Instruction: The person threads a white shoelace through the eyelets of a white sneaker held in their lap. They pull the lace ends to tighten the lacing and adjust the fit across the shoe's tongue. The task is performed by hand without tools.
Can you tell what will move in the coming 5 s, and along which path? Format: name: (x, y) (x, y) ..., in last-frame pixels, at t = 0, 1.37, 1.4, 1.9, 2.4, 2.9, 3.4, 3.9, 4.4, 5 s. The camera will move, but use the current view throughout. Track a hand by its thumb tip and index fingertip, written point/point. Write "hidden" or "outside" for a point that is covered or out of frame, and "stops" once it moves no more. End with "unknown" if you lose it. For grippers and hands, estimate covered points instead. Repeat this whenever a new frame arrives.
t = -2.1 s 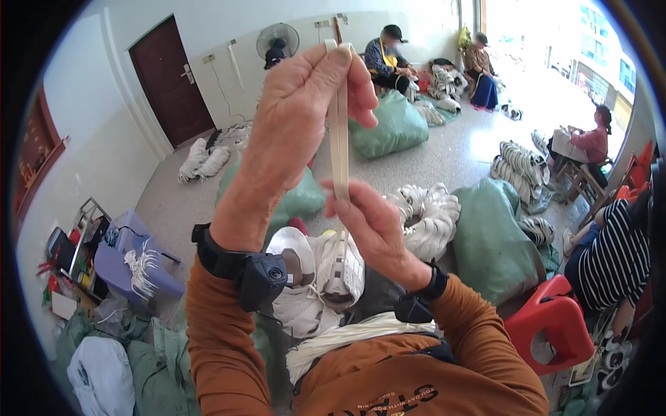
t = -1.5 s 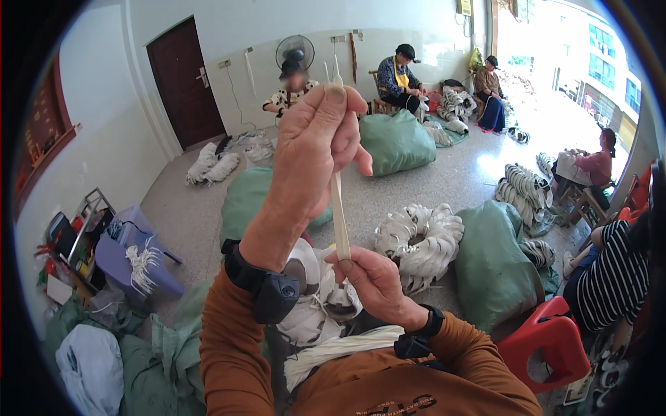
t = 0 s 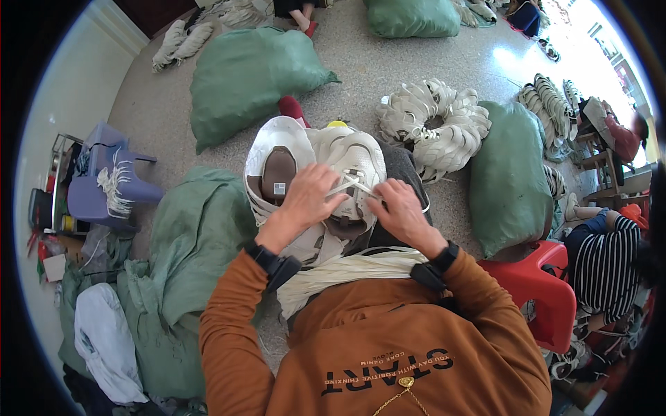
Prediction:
left hand: (342, 192)/(336, 180) (131, 211)/(133, 213) (125, 211)/(127, 213) (281, 212)/(285, 209) (334, 176)/(333, 174) (333, 175)/(332, 173) (332, 176)/(331, 176) (339, 185)/(333, 181) (363, 203)/(355, 189) (366, 204)/(361, 191)
right hand: (371, 204)/(379, 196) (533, 227)/(528, 232) (533, 228)/(528, 233) (415, 204)/(408, 195) (380, 193)/(377, 193) (379, 196)/(376, 192) (378, 195)/(377, 193) (378, 196)/(378, 192) (372, 187)/(376, 186) (373, 189)/(375, 185)

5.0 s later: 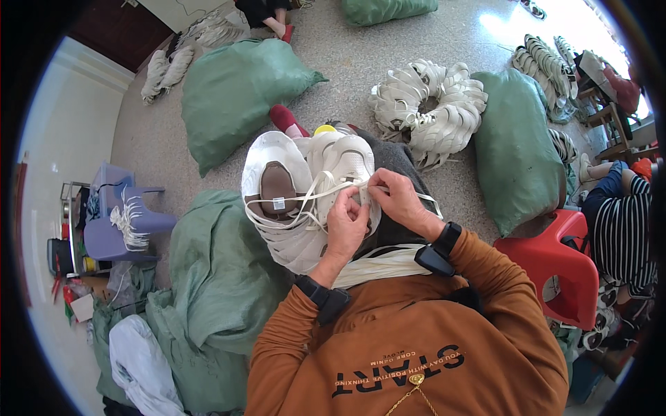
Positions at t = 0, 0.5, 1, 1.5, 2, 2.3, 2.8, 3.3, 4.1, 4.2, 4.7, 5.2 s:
white shoelace: (352, 184) (351, 183) (343, 185) (349, 186) (346, 187) (344, 188) (343, 188) (343, 186) (338, 178) (339, 178) (370, 182) (354, 182)
left hand: (366, 204)/(360, 192) (361, 194)/(365, 190) (280, 245)/(280, 240) (347, 203)/(346, 192) (324, 239)/(328, 235) (295, 267)/(299, 257) (262, 349)/(263, 351) (307, 311)/(301, 305) (338, 189)/(336, 175) (337, 187)/(335, 175) (345, 191)/(340, 186) (335, 160)/(341, 154)
right hand: (371, 189)/(372, 184) (367, 194)/(372, 182) (361, 189)/(366, 178) (366, 198)/(371, 195) (364, 202)/(367, 196) (365, 199)/(370, 194) (367, 197)/(368, 185) (364, 196)/(362, 183) (351, 192)/(346, 182) (348, 190)/(343, 182) (508, 204)/(511, 205) (371, 191)/(380, 191)

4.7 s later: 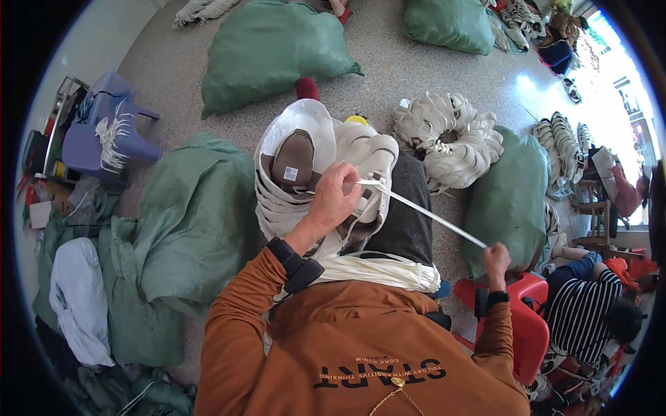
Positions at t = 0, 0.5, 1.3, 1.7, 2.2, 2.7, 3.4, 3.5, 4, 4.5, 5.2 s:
white shoelace: (375, 185) (367, 181) (372, 187) (367, 183) (363, 187) (365, 194) (368, 183) (365, 183) (366, 185) (361, 182) (361, 182)
left hand: (355, 186)/(353, 180) (359, 153)/(366, 150) (352, 182)/(353, 174) (353, 212)/(352, 204) (321, 193)/(326, 188) (350, 188)/(355, 183) (193, 159)/(199, 155) (165, 163)/(169, 160) (232, 167)/(229, 169) (341, 175)/(343, 176) (342, 183)/(335, 181)
right hand: (487, 250)/(489, 252) (380, 195)/(388, 198) (424, 225)/(425, 218) (382, 188)/(382, 185) (384, 202)/(383, 204) (360, 231)/(359, 228) (484, 217)/(481, 235) (502, 218)/(499, 233) (528, 229)/(525, 227) (384, 198)/(380, 202) (379, 197)/(379, 200)

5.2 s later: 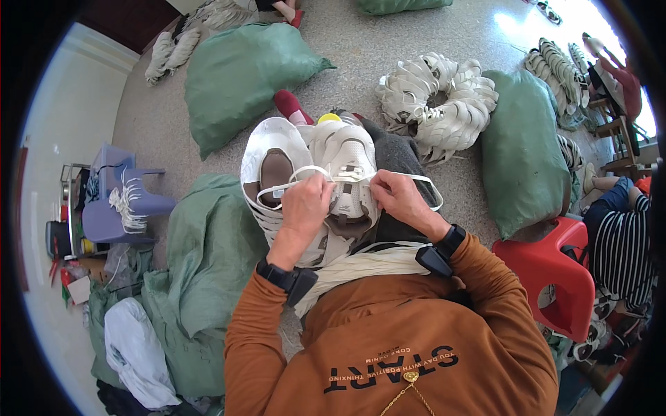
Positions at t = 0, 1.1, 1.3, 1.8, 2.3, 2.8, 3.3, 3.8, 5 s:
white shoelace: (351, 178) (352, 175) (346, 183) (353, 182) (352, 180) (353, 178) (346, 181) (344, 172) (364, 175)
left hand: (332, 185)/(325, 185) (362, 193)/(364, 196) (281, 233)/(281, 235) (349, 198)/(350, 185) (350, 191)/(349, 183) (346, 195)/(343, 192) (273, 307)/(267, 302) (342, 191)/(338, 178) (339, 189)/(333, 185)
right hand: (374, 187)/(376, 189) (371, 205)/(374, 184) (370, 201)/(370, 183) (374, 200)/(373, 195) (365, 190)/(369, 198) (369, 200)/(375, 193) (367, 202)/(368, 179) (361, 190)/(354, 182) (506, 207)/(513, 210)

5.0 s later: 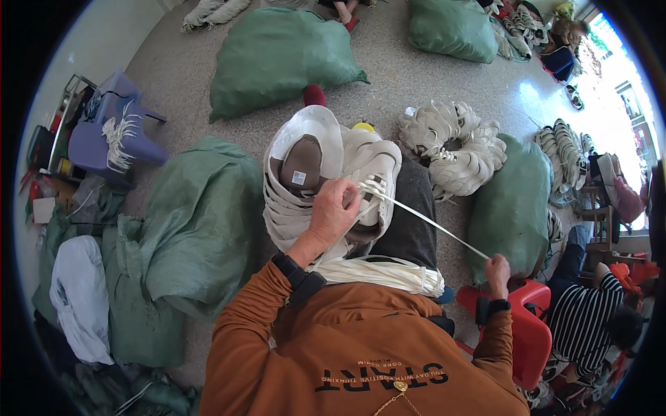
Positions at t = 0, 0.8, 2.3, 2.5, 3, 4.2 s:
left hand: (356, 194)/(352, 189) (361, 181)/(363, 163) (364, 207)/(368, 200) (368, 208)/(372, 204) (365, 202)/(374, 200) (375, 211)/(376, 201)
right hand: (486, 256)/(492, 259) (375, 205)/(389, 204) (388, 222)/(391, 222) (379, 217)/(378, 222) (381, 203)/(383, 209) (382, 216)/(385, 220)

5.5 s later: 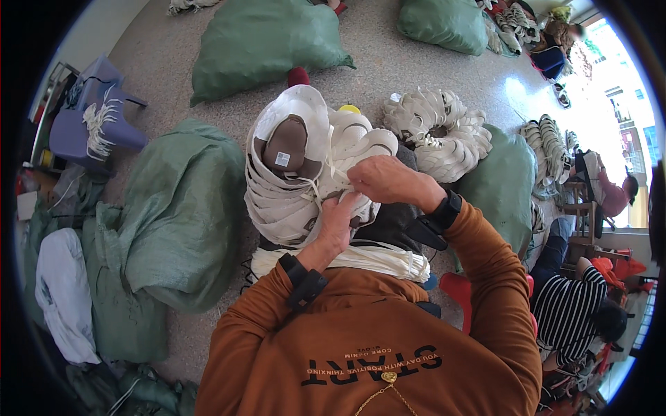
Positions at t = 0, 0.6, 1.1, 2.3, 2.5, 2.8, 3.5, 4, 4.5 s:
white shoelace: (343, 178) (345, 180) (356, 181) (359, 181) (358, 185) (366, 185) (371, 191) (364, 196) (361, 188)
left hand: (357, 192)/(361, 188) (356, 194)/(361, 190) (356, 191)/(363, 189) (346, 205)/(354, 207) (338, 217)/(342, 226) (359, 232)/(361, 227) (335, 212)/(336, 204) (343, 197)/(346, 190) (343, 200)/(353, 194)
right hand: (360, 184)/(366, 184) (363, 185)/(370, 183) (368, 199)/(377, 199) (371, 201)/(379, 208) (372, 199)/(370, 211) (381, 192)/(366, 201) (532, 212)/(523, 214) (468, 210)/(465, 201) (369, 197)/(366, 199)

